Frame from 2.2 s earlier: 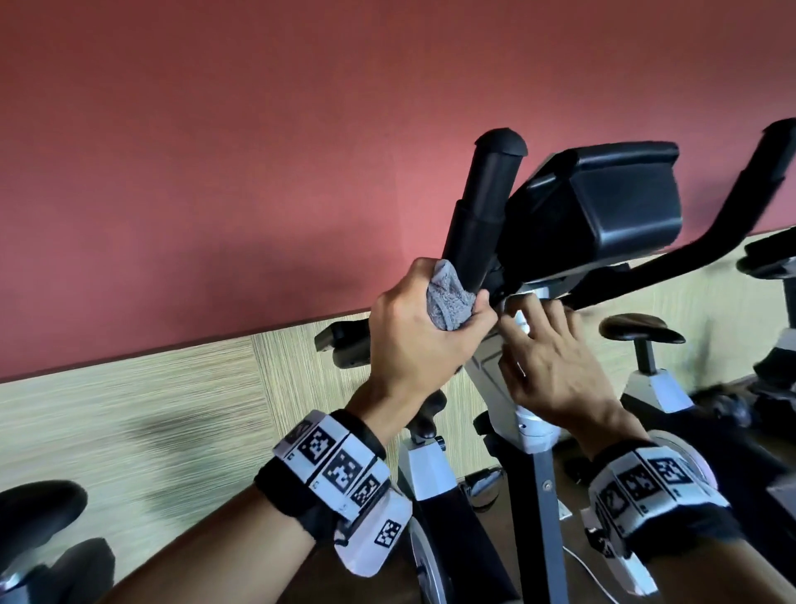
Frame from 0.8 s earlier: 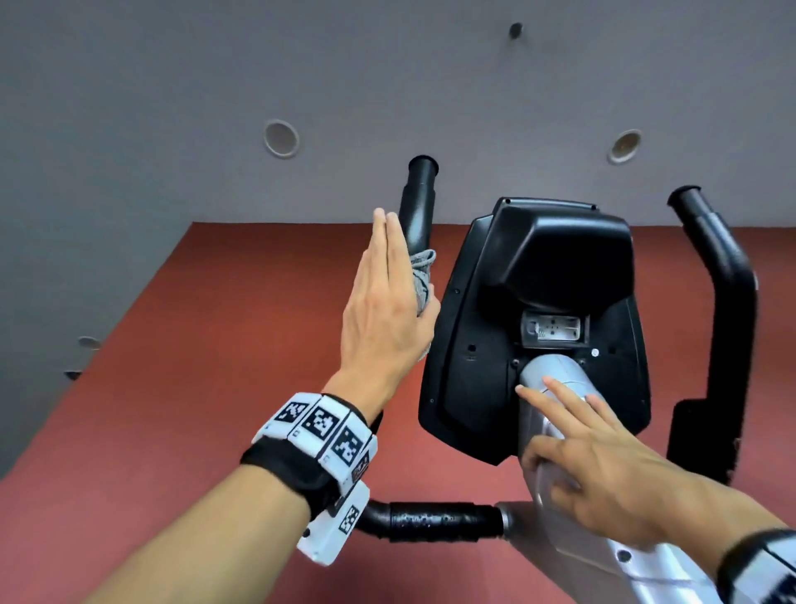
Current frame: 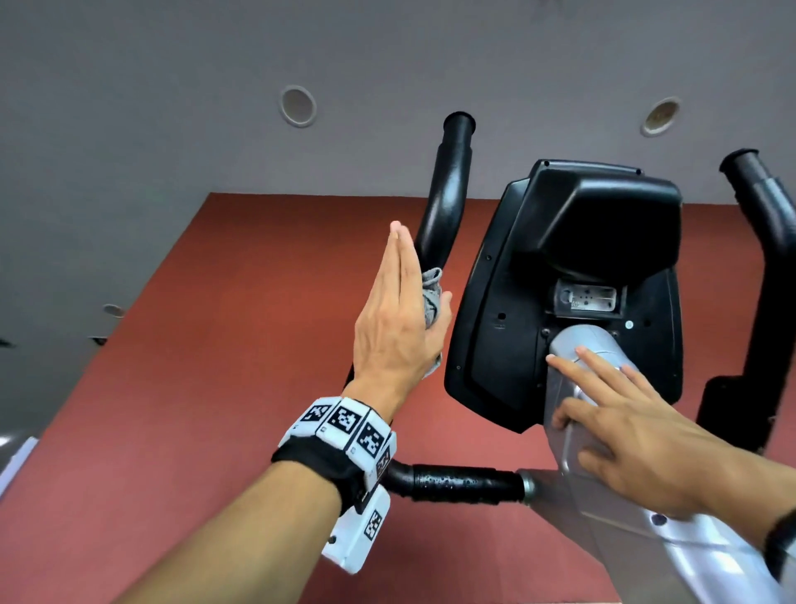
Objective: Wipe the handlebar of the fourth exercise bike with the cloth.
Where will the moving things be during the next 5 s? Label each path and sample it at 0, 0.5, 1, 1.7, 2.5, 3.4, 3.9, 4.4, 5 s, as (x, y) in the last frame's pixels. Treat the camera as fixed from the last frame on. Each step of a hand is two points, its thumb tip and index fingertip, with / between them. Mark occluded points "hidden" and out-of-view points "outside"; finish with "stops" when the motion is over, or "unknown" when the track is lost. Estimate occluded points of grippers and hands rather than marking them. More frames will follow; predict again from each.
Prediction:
gray cleaning cloth: (430, 296) (446, 265) (435, 293) (404, 361) (392, 390) (385, 482) (439, 524) (469, 467) (476, 556)
left hand: (447, 284)/(395, 221) (452, 268)/(407, 203) (435, 303)/(394, 246) (413, 356)/(370, 302) (394, 383)/(354, 338) (396, 462)/(327, 445) (453, 526)/(393, 479) (465, 487)/(457, 441) (495, 473)/(481, 434)
right hand: (570, 441)/(546, 426) (569, 442)/(546, 425) (577, 445)/(545, 427) (568, 446)/(543, 429) (585, 457)/(549, 440) (580, 461)/(558, 446) (579, 462)/(555, 447) (573, 451)/(555, 445) (580, 450)/(554, 444)

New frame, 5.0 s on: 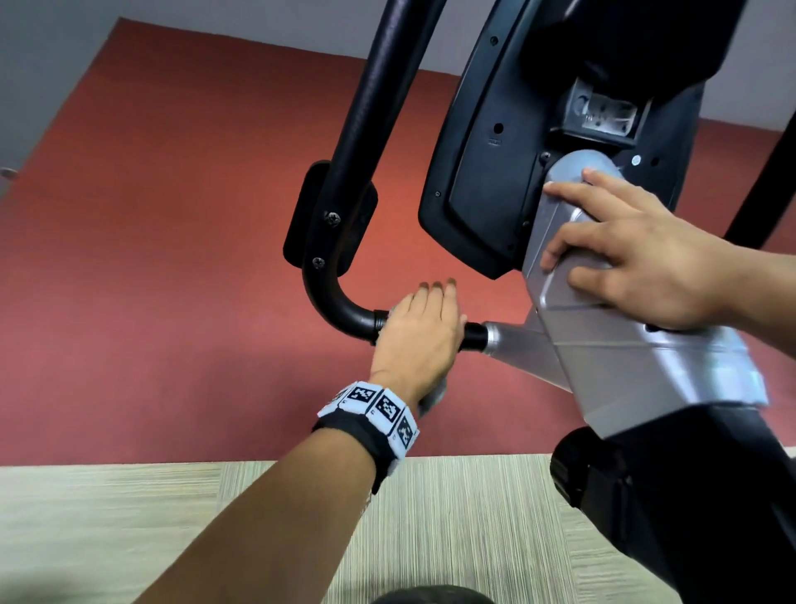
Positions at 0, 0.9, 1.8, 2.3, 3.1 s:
gray cleaning cloth: (434, 395) (456, 398) (426, 399) (458, 358) (400, 400)
left hand: (463, 319)/(452, 284) (491, 330)/(485, 295) (453, 348)/(455, 305) (482, 354)/(451, 305) (430, 340)/(418, 298)

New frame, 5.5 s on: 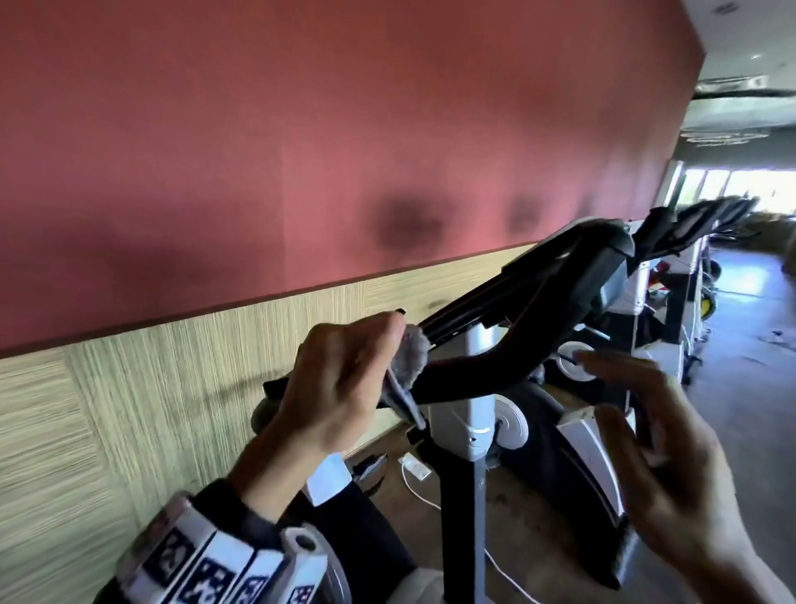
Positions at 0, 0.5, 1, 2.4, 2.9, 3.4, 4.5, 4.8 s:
gray cleaning cloth: hidden hidden (489, 370) (474, 351) (484, 348) (469, 360) (449, 365) (483, 362)

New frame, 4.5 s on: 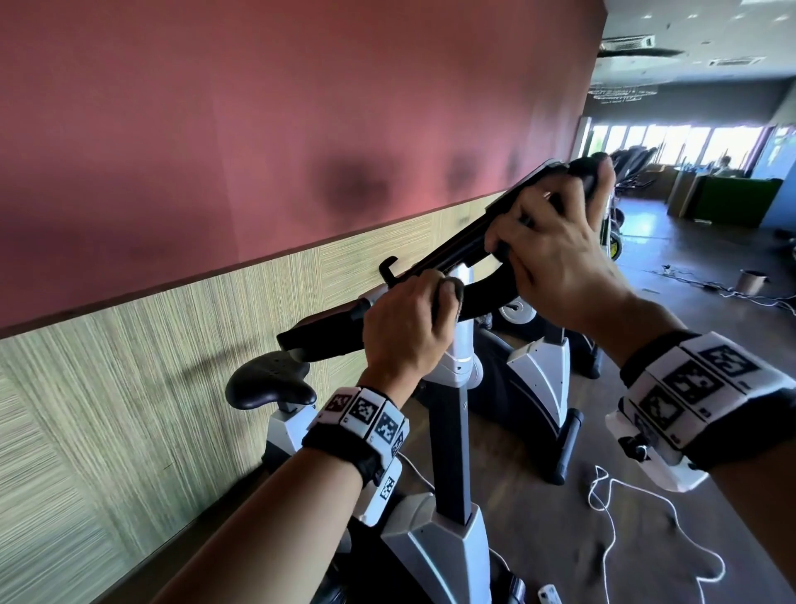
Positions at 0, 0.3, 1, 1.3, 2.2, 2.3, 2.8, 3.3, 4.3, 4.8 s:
gray cleaning cloth: (456, 291) (488, 283) (468, 278) (478, 285) (402, 319) (389, 342) hidden hidden hidden hidden
left hand: (448, 275)/(440, 299) (478, 269)/(469, 294) (466, 263)/(457, 292) (470, 272)/(458, 305) (395, 296)/(380, 322) (395, 295)/(376, 313) unknown

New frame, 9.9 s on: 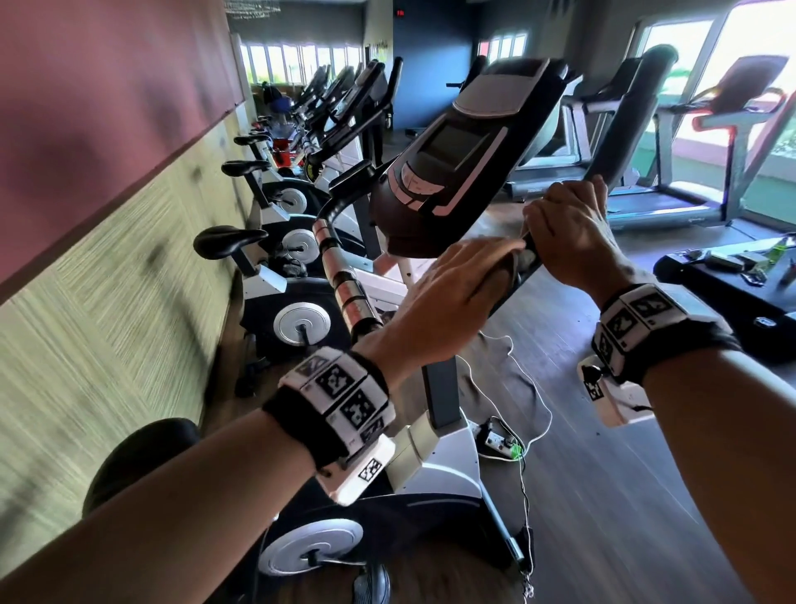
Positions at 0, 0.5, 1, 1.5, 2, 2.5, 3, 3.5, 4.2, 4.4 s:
gray cleaning cloth: (516, 265) (504, 313) (441, 299) (410, 365) (418, 364) (425, 366) (407, 347) (391, 361) (398, 327) (389, 322)
left hand: (496, 275)/(512, 253) (479, 321)/(504, 287) (417, 310)/(427, 283) (402, 321)/(408, 323) (406, 315)/(406, 335) (428, 344)/(411, 326) (408, 324)/(401, 323) (399, 321)/(404, 328) (377, 309)/(388, 319) (371, 291)/(382, 302)
right hand: (533, 211)/(533, 235) (534, 211)/(534, 231) (525, 218)/(524, 238) (419, 261)/(434, 274) (434, 257)/(440, 272) (435, 261)/(442, 276) (435, 258)/(441, 274) (418, 266)/(437, 290) (409, 267)/(430, 291) (413, 274)/(432, 294)

